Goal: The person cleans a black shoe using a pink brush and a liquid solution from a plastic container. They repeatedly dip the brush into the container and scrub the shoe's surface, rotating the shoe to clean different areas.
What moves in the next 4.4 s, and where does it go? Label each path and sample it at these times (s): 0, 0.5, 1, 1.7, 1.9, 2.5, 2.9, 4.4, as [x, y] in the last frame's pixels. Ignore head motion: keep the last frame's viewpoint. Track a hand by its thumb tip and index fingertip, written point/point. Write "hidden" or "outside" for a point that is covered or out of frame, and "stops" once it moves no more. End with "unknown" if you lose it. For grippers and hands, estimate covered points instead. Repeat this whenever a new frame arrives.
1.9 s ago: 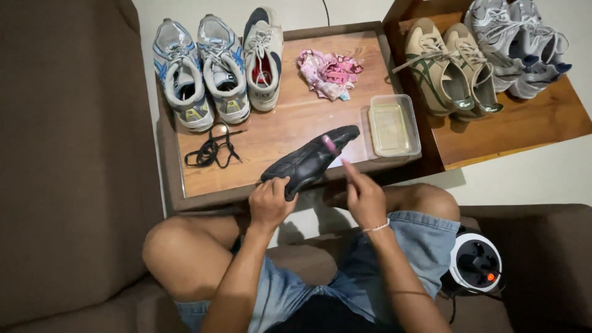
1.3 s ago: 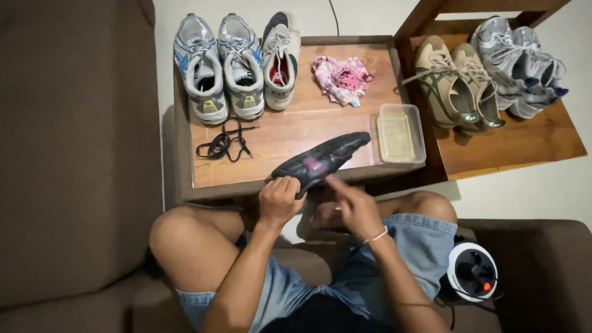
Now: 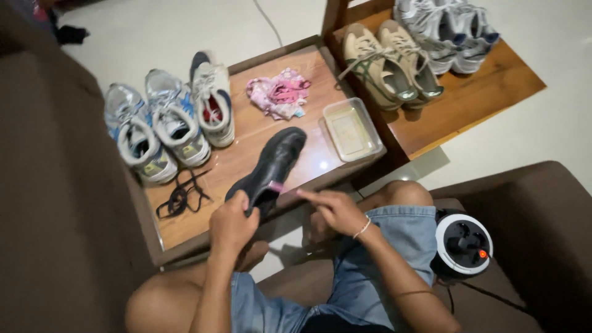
left hand: [254, 210]/[242, 210] [231, 190]/[232, 188] [252, 185]/[236, 193] [228, 163]/[226, 182] [221, 162]/[220, 184] [218, 163]/[219, 180] [221, 165]/[225, 181] [222, 162]/[239, 176]
right hand: [318, 206]/[302, 197] [362, 158]/[357, 138] [326, 185]/[310, 171] [313, 190]/[302, 182] [316, 189]/[304, 179] [315, 184]/[300, 173] [318, 175]/[304, 160] [318, 173]/[305, 160]

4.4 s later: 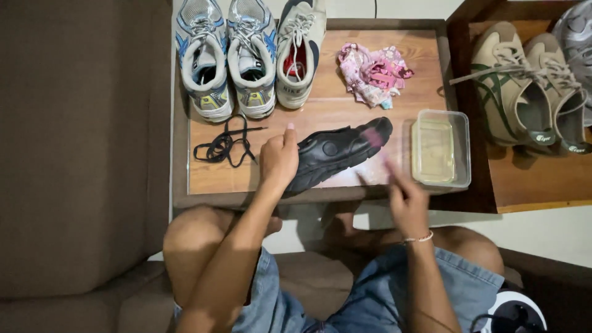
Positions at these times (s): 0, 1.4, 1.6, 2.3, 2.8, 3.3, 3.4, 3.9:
right hand: [392, 184]/[385, 163] [399, 185]/[393, 167] [398, 184]/[392, 166] [448, 189]/[450, 161] [442, 189]/[439, 163] [445, 188]/[443, 162] [443, 189]/[440, 162] [461, 193]/[468, 165]

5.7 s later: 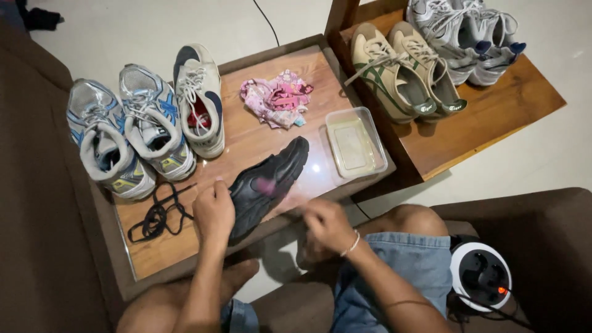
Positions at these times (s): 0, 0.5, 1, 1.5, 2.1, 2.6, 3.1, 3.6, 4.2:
left hand: [221, 181]/[230, 194] [214, 176]/[226, 187] [198, 179]/[223, 184] [221, 179]/[232, 185] stops
right hand: [306, 212]/[297, 208] [307, 219]/[298, 209] [291, 229]/[274, 215] [328, 190]/[318, 172] [331, 186]/[319, 172] [329, 185]/[318, 169] [320, 198]/[308, 185] [320, 194]/[311, 181] [321, 192]/[309, 178]

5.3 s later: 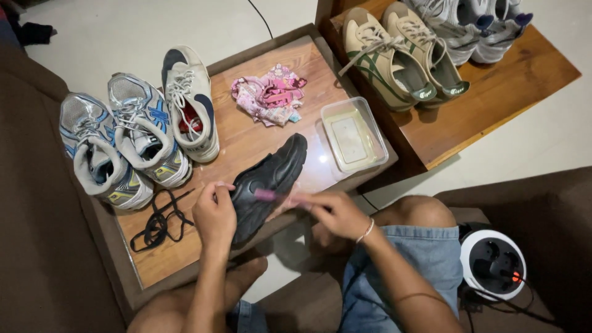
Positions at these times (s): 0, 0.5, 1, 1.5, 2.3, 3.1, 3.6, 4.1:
right hand: [308, 209]/[296, 198] [303, 222]/[295, 220] [304, 216]/[295, 213] [314, 204]/[305, 199] [293, 223]/[286, 216] [308, 210]/[303, 208] [304, 200]/[296, 195] [313, 188]/[306, 185]

